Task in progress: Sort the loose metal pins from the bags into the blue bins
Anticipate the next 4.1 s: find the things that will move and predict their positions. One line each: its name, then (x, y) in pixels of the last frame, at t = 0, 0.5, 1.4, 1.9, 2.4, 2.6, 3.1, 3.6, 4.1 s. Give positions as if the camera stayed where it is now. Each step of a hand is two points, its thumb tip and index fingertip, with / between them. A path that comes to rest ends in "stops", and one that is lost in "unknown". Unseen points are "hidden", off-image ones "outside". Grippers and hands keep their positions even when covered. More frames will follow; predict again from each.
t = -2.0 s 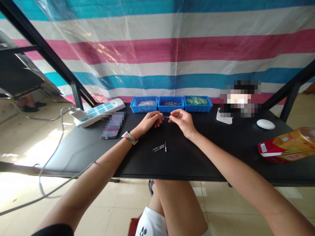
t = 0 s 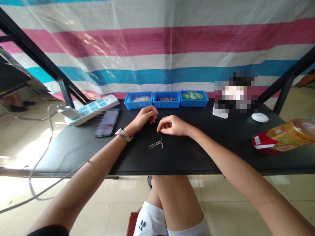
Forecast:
metal pin: (161, 142) (162, 141) (162, 116) (160, 115) (161, 114) (160, 114) (163, 112) (163, 113) (163, 110)
left hand: (159, 113)/(156, 115) (159, 113)/(156, 115) (164, 120)/(161, 117) (163, 117)/(158, 113) (162, 111)/(157, 117) (162, 110)/(157, 119) (162, 110)/(158, 115) (162, 111)/(159, 117) (160, 109)/(159, 116)
right hand: (162, 131)/(159, 132) (167, 139)/(165, 141) (162, 117)/(164, 110) (160, 118)/(163, 112) (161, 115)/(163, 115) (161, 116)/(164, 116) (165, 112)/(167, 112) (166, 115)/(167, 114) (168, 111)/(168, 112)

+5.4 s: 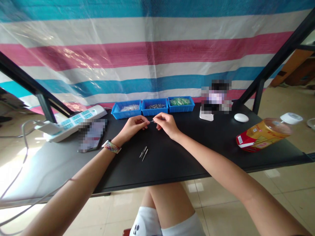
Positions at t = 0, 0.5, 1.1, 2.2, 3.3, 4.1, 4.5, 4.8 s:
metal pin: (145, 149) (145, 149) (145, 149) (145, 149) (144, 149) (151, 120) stops
right hand: (153, 119)/(154, 120) (153, 120)/(154, 118) (154, 121)/(155, 121) (154, 122)/(156, 120) (150, 147)/(147, 149) (153, 121)/(155, 119) stops

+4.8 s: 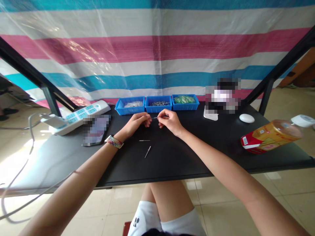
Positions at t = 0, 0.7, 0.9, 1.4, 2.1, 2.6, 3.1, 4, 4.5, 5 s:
metal pin: (144, 140) (144, 140) (144, 140) (144, 140) (144, 140) (145, 141) (151, 129) (154, 118) stops
right hand: (157, 119)/(159, 118) (156, 118)/(158, 117) (156, 117)/(159, 116) (158, 117)/(159, 117) (155, 120)/(154, 121) (144, 141)/(143, 144) (151, 125)/(148, 126) (156, 119)/(158, 118) (157, 116)/(158, 115) (158, 116)/(160, 114)

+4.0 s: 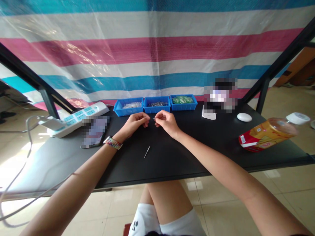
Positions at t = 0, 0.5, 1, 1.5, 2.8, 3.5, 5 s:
metal pin: (147, 153) (147, 153) (147, 153) (147, 153) (153, 120) (153, 120) hidden
right hand: (154, 120)/(156, 119) (156, 117)/(156, 116) (156, 117)/(158, 115) (156, 117)/(158, 117) (157, 120)/(158, 120) (154, 121)/(157, 121) (278, 114)/(302, 112)

